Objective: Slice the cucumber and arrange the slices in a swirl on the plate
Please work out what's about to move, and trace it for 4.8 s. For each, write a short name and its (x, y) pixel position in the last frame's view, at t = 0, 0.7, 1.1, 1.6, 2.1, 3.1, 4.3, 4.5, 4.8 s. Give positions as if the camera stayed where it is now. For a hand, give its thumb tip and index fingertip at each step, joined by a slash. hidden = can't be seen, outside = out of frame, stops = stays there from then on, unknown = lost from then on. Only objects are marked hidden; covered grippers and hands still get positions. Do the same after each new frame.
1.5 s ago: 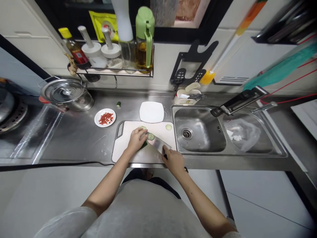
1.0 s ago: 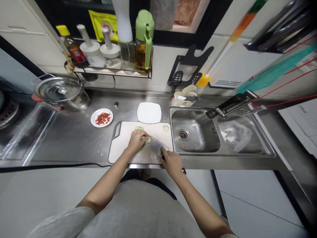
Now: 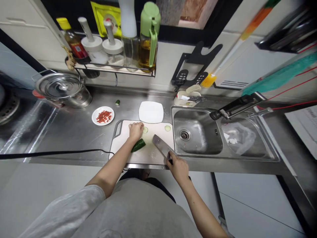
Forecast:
kitchen knife: (163, 147) (158, 145) (150, 147) (149, 148) stops
left hand: (143, 127)/(143, 127) (140, 143)/(142, 141) stops
right hand: (169, 159)/(170, 152) (162, 153)/(161, 153) (155, 154)/(155, 155) (154, 155)/(154, 157) stops

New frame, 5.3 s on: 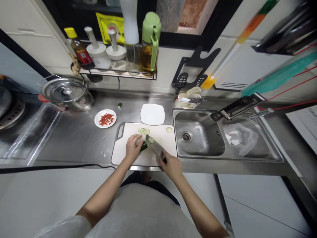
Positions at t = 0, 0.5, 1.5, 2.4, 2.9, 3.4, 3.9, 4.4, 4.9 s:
kitchen knife: (157, 149) (161, 150) (165, 149) (157, 149) (152, 150) stops
thin cucumber slice: (151, 140) (152, 143) (148, 132) stops
left hand: (142, 140)/(142, 136) (152, 140)/(152, 140) (146, 130)/(147, 131) (143, 146)/(145, 144) stops
right hand: (160, 157)/(163, 152) (164, 159)/(167, 151) (170, 159)/(172, 154) (161, 156)/(161, 156) (156, 158)/(156, 160) (156, 159)/(156, 160) (157, 161)/(157, 162) (156, 160)/(155, 160) (155, 160)/(154, 160)

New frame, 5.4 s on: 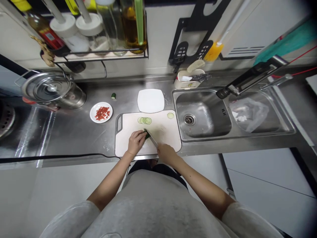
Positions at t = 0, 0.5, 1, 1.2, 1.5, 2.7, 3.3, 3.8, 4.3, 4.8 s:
kitchen knife: (154, 141) (153, 141) (157, 139) (160, 138) (164, 139) (167, 137) (164, 138) (154, 141) stops
thin cucumber slice: hidden hidden (150, 131) (152, 131) (154, 133) (151, 122) stops
left hand: (145, 136)/(147, 133) (144, 136)/(147, 133) (144, 135)/(144, 131) (145, 131)/(145, 125) (153, 131)/(154, 130) (145, 137)/(145, 134) (145, 142)/(145, 134) (143, 140)/(146, 135) stops
right hand: (159, 148)/(158, 149) (159, 149)/(158, 149) (162, 148)/(162, 142) (166, 148)/(167, 139) (169, 148)/(170, 139) (169, 146)/(172, 142) (169, 147)/(169, 145) (160, 149)/(161, 149) (159, 150)/(159, 150) (158, 153)/(158, 150)

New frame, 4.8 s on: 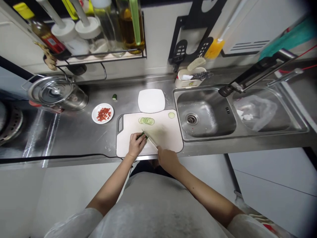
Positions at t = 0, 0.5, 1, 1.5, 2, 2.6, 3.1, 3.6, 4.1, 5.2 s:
kitchen knife: (153, 142) (153, 141) (151, 138) (152, 140) (151, 138) (150, 137) (151, 138) (152, 140) (163, 136) (168, 138)
thin cucumber slice: hidden hidden hidden hidden hidden hidden hidden hidden (153, 129) (153, 122)
left hand: (145, 139)/(146, 135) (145, 138)/(146, 136) (143, 137)/(144, 135) (143, 137)/(144, 135) (143, 137)/(145, 134) (144, 137)/(144, 134) (144, 136)/(144, 134) (143, 137)/(144, 133) (150, 129)/(151, 123) (140, 128)/(140, 126)
right hand: (159, 153)/(159, 150) (160, 153)/(159, 151) (158, 151)/(157, 149) (158, 151)/(158, 150) (158, 149)/(157, 148) (159, 148)/(157, 147) (159, 147)/(157, 146) (157, 147)/(157, 144) (167, 147)/(167, 138) (173, 147)/(173, 144)

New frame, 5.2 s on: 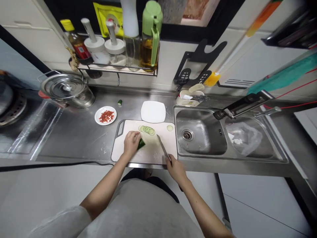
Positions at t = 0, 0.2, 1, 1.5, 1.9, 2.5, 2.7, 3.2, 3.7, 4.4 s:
kitchen knife: (164, 149) (160, 147) (149, 147) (148, 147) (148, 146) (147, 145) stops
left hand: (139, 134)/(140, 133) (140, 144)/(142, 141) stops
right hand: (167, 158)/(168, 155) (164, 155)/(163, 154) (154, 156)/(154, 156) (154, 158)/(153, 157) (153, 159)/(152, 156) (153, 158)/(151, 156) (153, 157)/(151, 155) (153, 156)/(151, 155) (153, 156)/(151, 154) (152, 154)/(151, 152)

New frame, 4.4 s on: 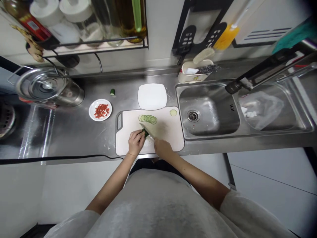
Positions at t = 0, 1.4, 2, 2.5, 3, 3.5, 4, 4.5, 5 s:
kitchen knife: (150, 134) (162, 141) (165, 142) (167, 140) (162, 139) (153, 139) stops
thin cucumber slice: hidden (156, 129) (157, 125) stops
left hand: (143, 136)/(145, 133) (154, 128)/(155, 126) (154, 122)/(156, 122) (156, 119)/(156, 120) (140, 133)/(141, 131) (142, 136)/(144, 132) (143, 137)/(145, 133) stops
right hand: (156, 144)/(155, 143) (170, 151)/(168, 141) (175, 154)/(174, 144) (176, 154)/(176, 144) (168, 147)/(169, 147) (160, 148)/(160, 146) stops

